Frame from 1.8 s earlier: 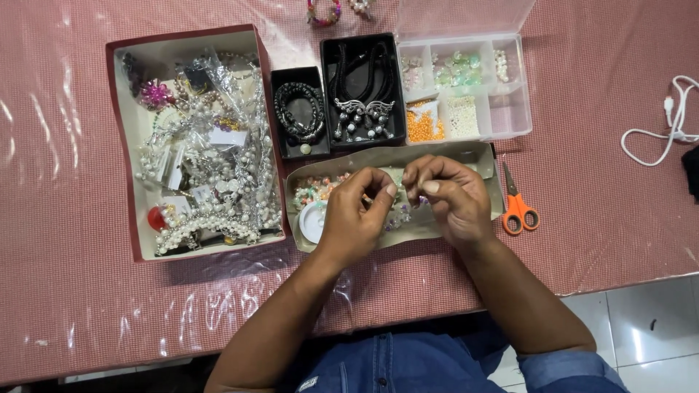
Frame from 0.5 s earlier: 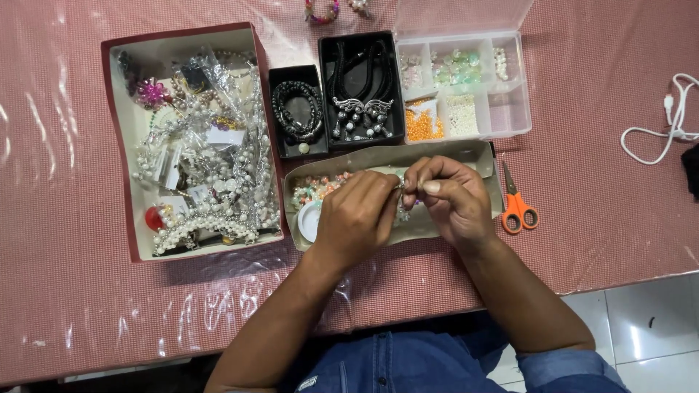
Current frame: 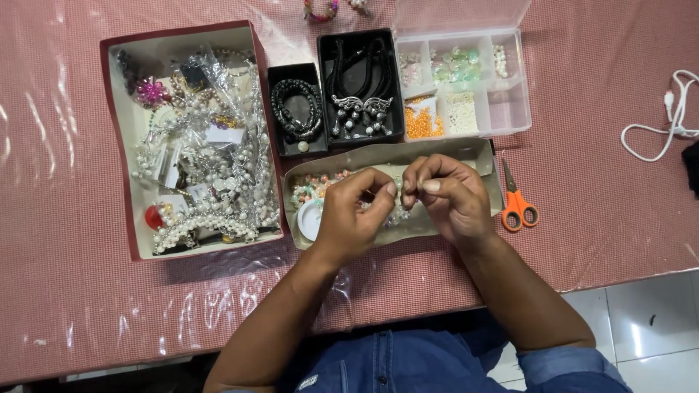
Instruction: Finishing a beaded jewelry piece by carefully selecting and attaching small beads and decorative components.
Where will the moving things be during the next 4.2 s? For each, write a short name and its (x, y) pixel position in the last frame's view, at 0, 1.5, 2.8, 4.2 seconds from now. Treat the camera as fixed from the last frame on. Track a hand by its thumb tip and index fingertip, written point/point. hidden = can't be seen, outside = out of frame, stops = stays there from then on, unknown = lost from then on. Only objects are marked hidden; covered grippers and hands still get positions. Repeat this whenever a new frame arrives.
left hand: (392, 187)/(396, 197) (394, 181)/(401, 181) (395, 180)/(400, 184) (406, 193)/(404, 176)
right hand: (425, 185)/(422, 185) (413, 182)/(421, 171) (413, 184)/(423, 170) (419, 172)/(433, 163)

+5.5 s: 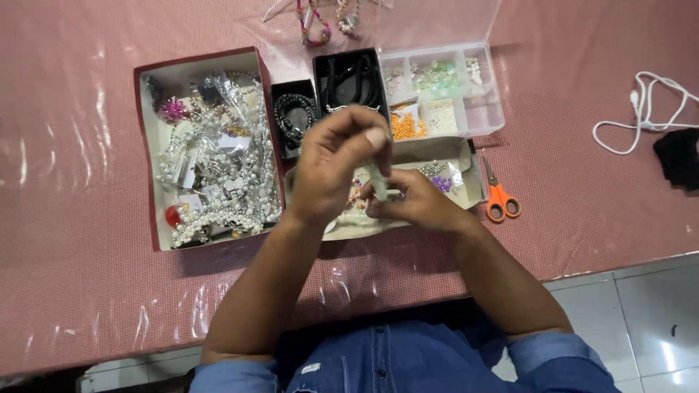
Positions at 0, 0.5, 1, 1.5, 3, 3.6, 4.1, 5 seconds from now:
pale green and white beaded necklace: (378, 186) (374, 169) (384, 123) (392, 154) (406, 175) (401, 183) (398, 187) (404, 189)
left hand: (383, 135)/(391, 138) (318, 51)/(331, 52) (434, 10)/(474, 46) (419, 58)/(435, 60) (404, 179)/(406, 180) (397, 178)/(400, 178) (390, 180)/(393, 181) (393, 189)/(396, 189)
right hand: (369, 216)/(365, 203) (380, 206)/(380, 197) (338, 224)/(331, 172) (389, 179)/(395, 179) (406, 170)/(413, 142) (402, 175)/(402, 159) (409, 180)/(414, 157) (414, 181)/(415, 185)

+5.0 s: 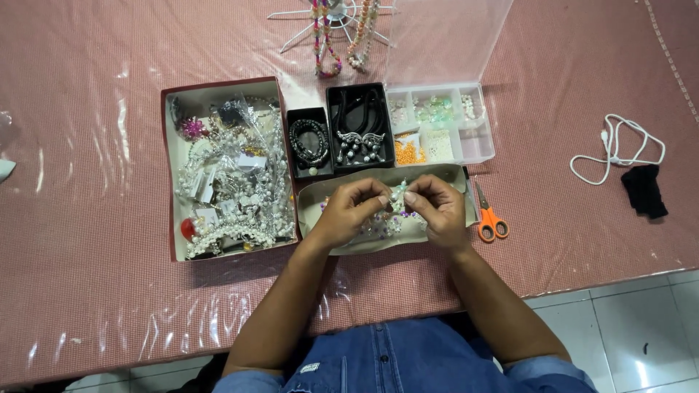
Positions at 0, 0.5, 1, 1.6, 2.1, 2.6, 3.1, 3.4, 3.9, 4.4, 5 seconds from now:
left hand: (388, 200)/(390, 200) (391, 203)/(392, 199) (390, 201)/(395, 206) (395, 198)/(394, 199) (391, 195)/(389, 194) (382, 189)/(386, 185) (380, 186)/(385, 191) (384, 189)/(390, 188) (386, 197)/(387, 197) (387, 203)/(386, 201) (385, 196)/(387, 196)
right hand: (407, 192)/(407, 197) (410, 191)/(411, 195) (409, 187)/(409, 188) (406, 181)/(406, 183) (404, 182)/(406, 183) (390, 193)/(393, 195) (383, 203)/(386, 205) (385, 204)/(387, 205) (395, 199)/(397, 201) (393, 196)/(392, 194) (393, 195)/(393, 191)

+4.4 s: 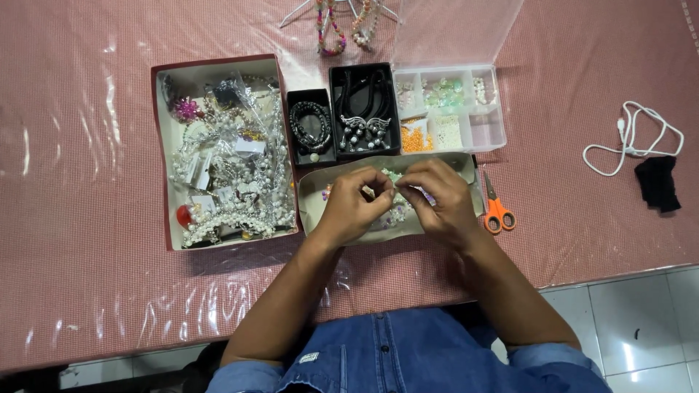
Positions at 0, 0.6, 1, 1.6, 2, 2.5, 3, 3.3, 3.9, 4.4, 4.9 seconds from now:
left hand: (394, 193)/(392, 190) (392, 186)/(394, 186) (388, 186)/(388, 187) (384, 183)/(386, 185) (383, 178)/(385, 181) (388, 178)/(389, 182) (388, 179)/(389, 182) (388, 181)/(391, 184) stops

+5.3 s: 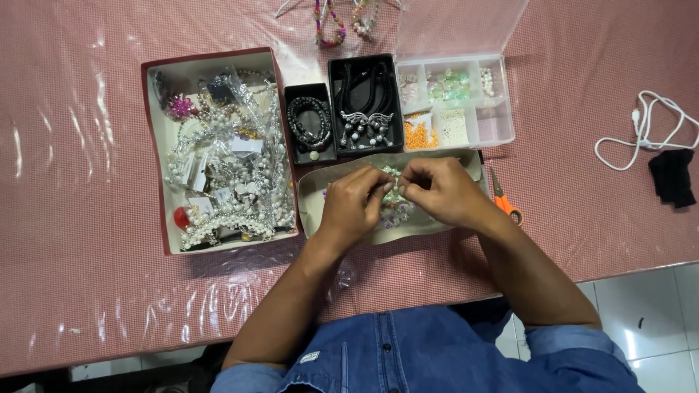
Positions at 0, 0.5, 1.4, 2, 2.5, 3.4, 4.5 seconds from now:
right hand: (401, 188)/(403, 193) (399, 186)/(400, 187) (397, 184)/(399, 188) (397, 184)/(403, 190) (402, 178)/(406, 186) (396, 178)/(400, 186) (395, 181)/(391, 177)

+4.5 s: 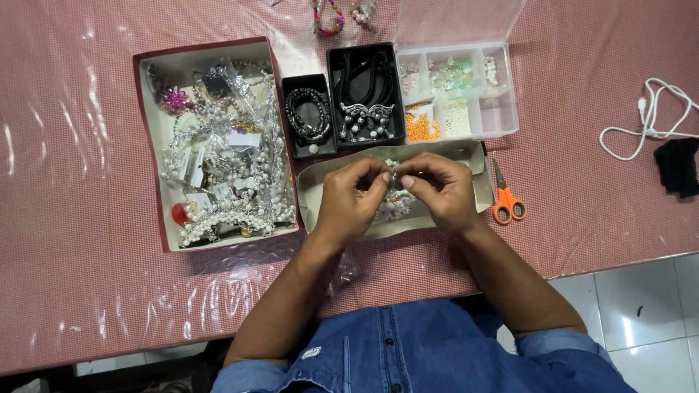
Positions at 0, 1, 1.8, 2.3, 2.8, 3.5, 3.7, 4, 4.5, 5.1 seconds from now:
left hand: (395, 179)/(400, 180) (395, 181)/(398, 181) (376, 164)/(380, 164) (380, 166)/(384, 168) (373, 163)/(377, 164) (373, 163)/(375, 164) (378, 166)/(381, 165) (376, 166)/(380, 167) (374, 165)/(377, 166) (388, 178)/(389, 176)
right hand: (397, 175)/(393, 171) (396, 171)/(396, 174) (406, 167)/(401, 171) (398, 171)/(389, 165) (392, 185)/(390, 181) (397, 180)/(392, 184) (400, 181)/(395, 185) (392, 183)/(395, 190) (395, 181)/(397, 187) (387, 189)/(390, 174)

